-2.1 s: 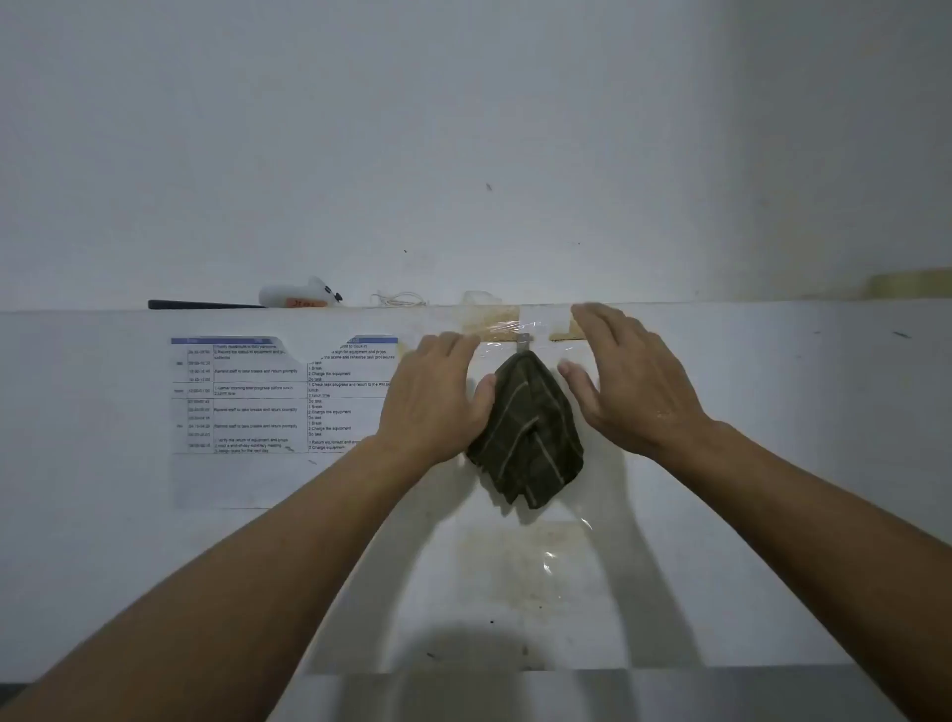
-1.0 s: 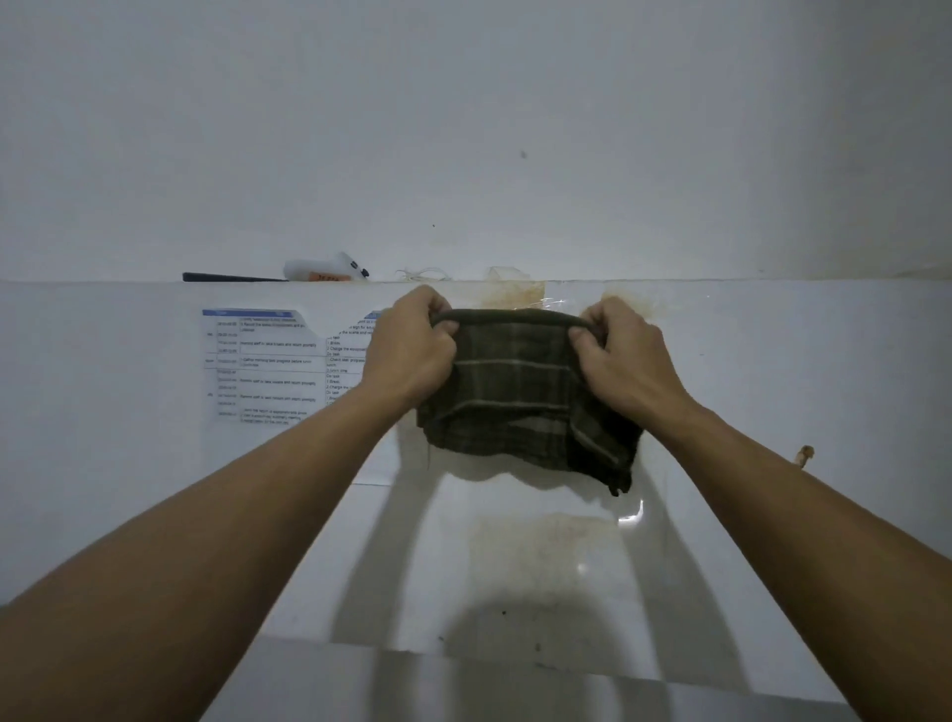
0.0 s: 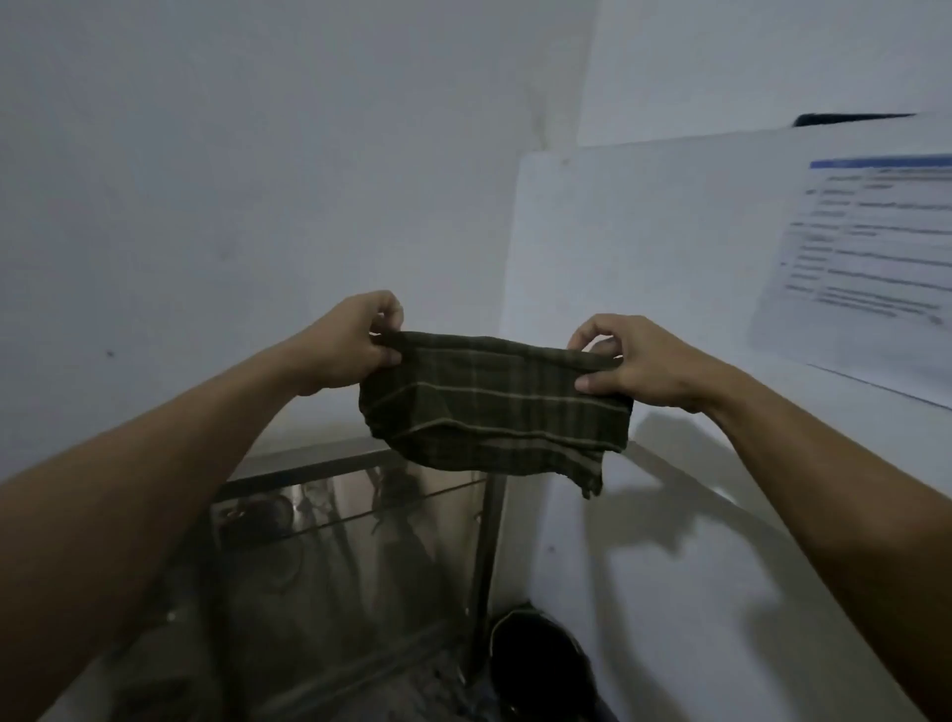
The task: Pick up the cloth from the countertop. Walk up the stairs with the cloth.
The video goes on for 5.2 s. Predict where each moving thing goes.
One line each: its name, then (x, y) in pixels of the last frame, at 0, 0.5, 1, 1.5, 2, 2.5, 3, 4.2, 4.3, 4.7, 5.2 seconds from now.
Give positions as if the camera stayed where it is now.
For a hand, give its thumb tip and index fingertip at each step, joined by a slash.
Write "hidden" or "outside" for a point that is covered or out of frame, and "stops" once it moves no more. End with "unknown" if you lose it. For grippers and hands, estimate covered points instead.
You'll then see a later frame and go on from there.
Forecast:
green plaid cloth: (495, 405) (185, 387) outside hidden hidden hidden hidden hidden hidden hidden hidden
left hand: (390, 353)/(399, 338) (16, 365)/(50, 357) outside unknown
right hand: (577, 386)/(573, 359) (278, 340)/(260, 333) outside unknown

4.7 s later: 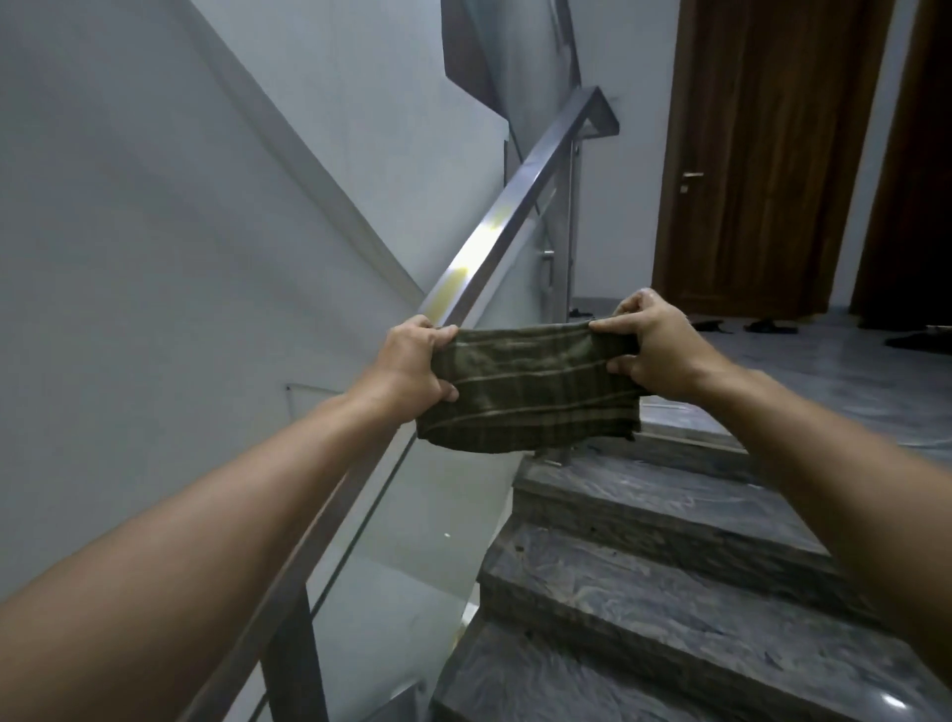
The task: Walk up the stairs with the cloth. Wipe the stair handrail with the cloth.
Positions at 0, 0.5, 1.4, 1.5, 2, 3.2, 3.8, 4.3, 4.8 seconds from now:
green plaid cloth: (531, 386) (531, 271) (514, 208) (517, 206) (511, 210) (473, 258) (426, 337) (350, 453) (239, 626)
left hand: (460, 393)/(458, 325) (481, 272)/(471, 233) (501, 213)/(493, 201) (517, 211)/(498, 193) (515, 225)/(490, 201) (481, 274)/(451, 254) (429, 361)/(398, 328) (346, 491)/(302, 446) (224, 689)/(181, 616)
right hand: (613, 367)/(593, 328) (583, 238)/(573, 221) (528, 171)/(511, 172) (524, 173)/(513, 175) (527, 211)/(508, 175) (490, 245)/(465, 232) (448, 321)/(416, 296) (380, 431)/(345, 397) (280, 593)/(215, 572)

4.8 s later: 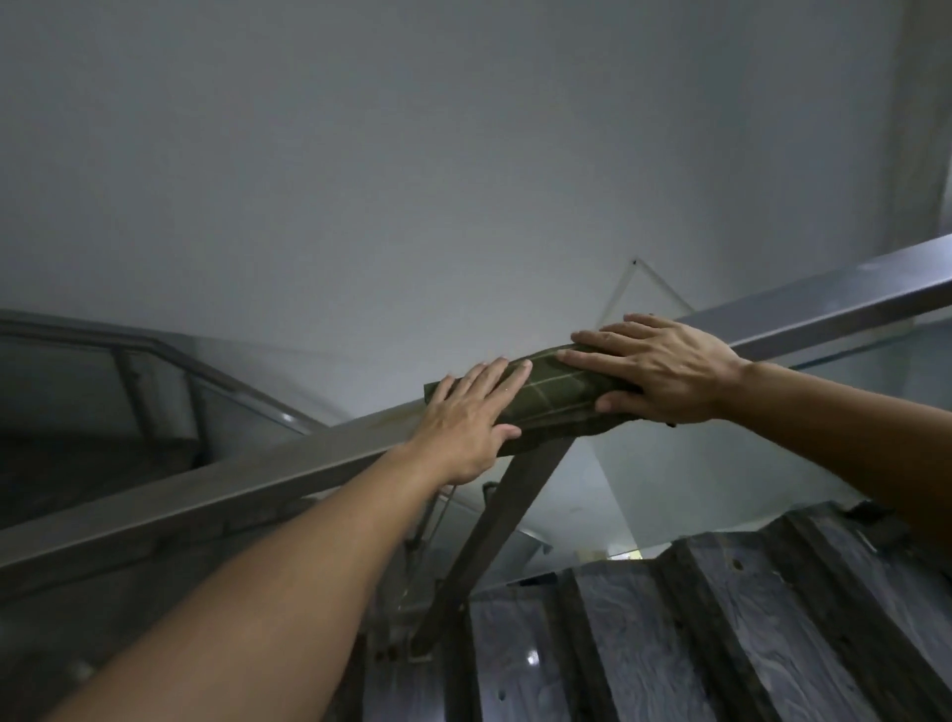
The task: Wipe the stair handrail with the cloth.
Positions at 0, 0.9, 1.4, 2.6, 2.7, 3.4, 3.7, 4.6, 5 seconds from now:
green plaid cloth: (550, 395) (314, 467) (176, 507) outside outside outside outside outside outside
left hand: (517, 422)/(525, 357) (283, 503)/(294, 425) (147, 543)/(161, 461) outside outside outside outside outside outside
right hand: (593, 398)/(561, 347) (333, 481)/(325, 417) (188, 521)/(186, 459) outside outside outside outside outside outside

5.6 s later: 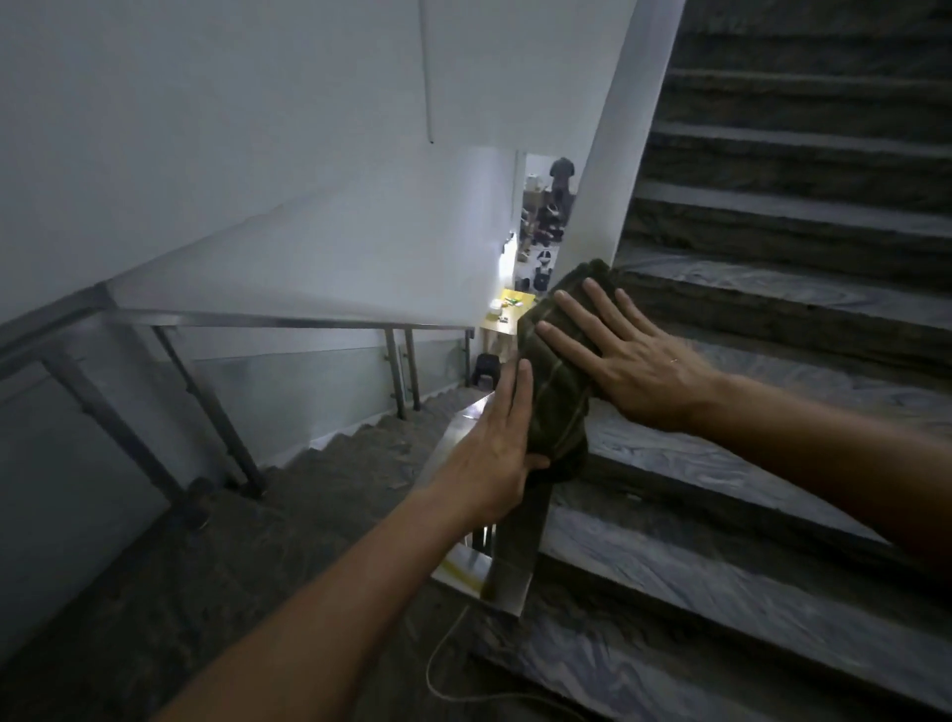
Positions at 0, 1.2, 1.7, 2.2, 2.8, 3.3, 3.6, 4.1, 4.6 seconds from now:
green plaid cloth: (556, 384) (510, 463) (485, 529) (476, 582) (449, 564) (418, 535) (416, 537) (410, 509) (435, 488)
left hand: (551, 457)/(527, 356) (478, 497)/(499, 433) (431, 525)/(486, 501) (427, 571)/(478, 551) (418, 573)/(452, 528) (414, 513)/(443, 482) (419, 506)/(427, 475) (436, 488)/(456, 457) (454, 469)/(477, 442)
right hand: (578, 391)/(541, 320) (521, 484)/(535, 433) (496, 558)/(513, 504) (483, 603)/(503, 569) (460, 588)/(484, 557) (401, 566)/(442, 541) (401, 573)/(434, 540) (363, 523)/(413, 520) (390, 503)/(430, 500)

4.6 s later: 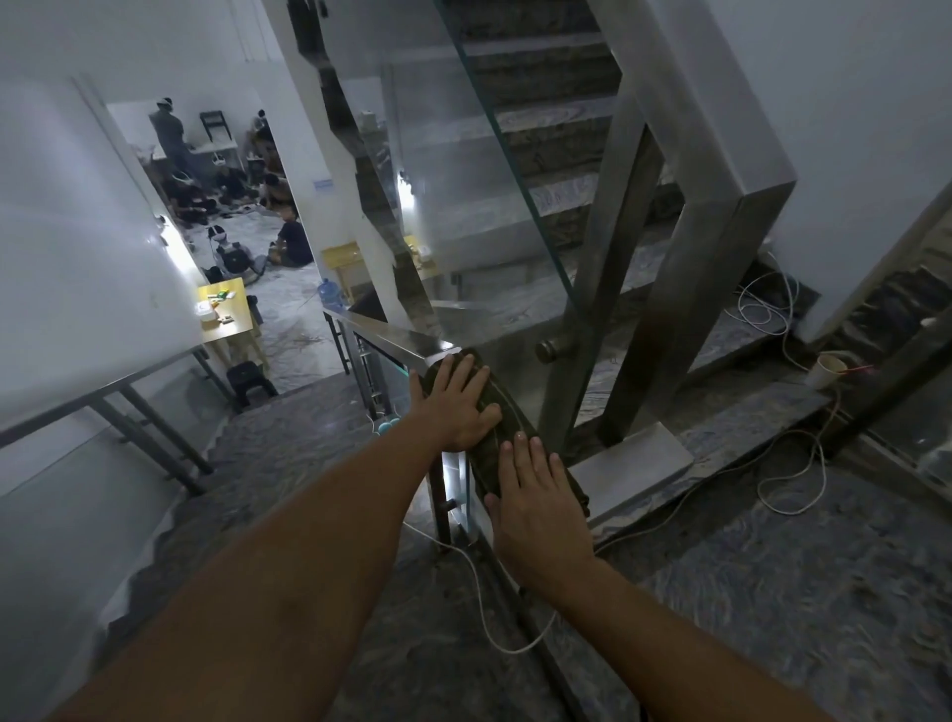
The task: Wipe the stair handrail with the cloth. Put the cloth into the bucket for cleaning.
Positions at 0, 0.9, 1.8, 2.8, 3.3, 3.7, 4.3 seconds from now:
green plaid cloth: (501, 438) (497, 428) (563, 533) (938, 598) outside outside outside
left hand: (499, 403)/(485, 362) (482, 406)/(443, 370) (555, 546)/(510, 476) (832, 589)/(850, 584) outside outside outside
right hand: (487, 492)/(510, 452) (490, 508)/(507, 469) (639, 601)/(594, 545) outside outside outside outside

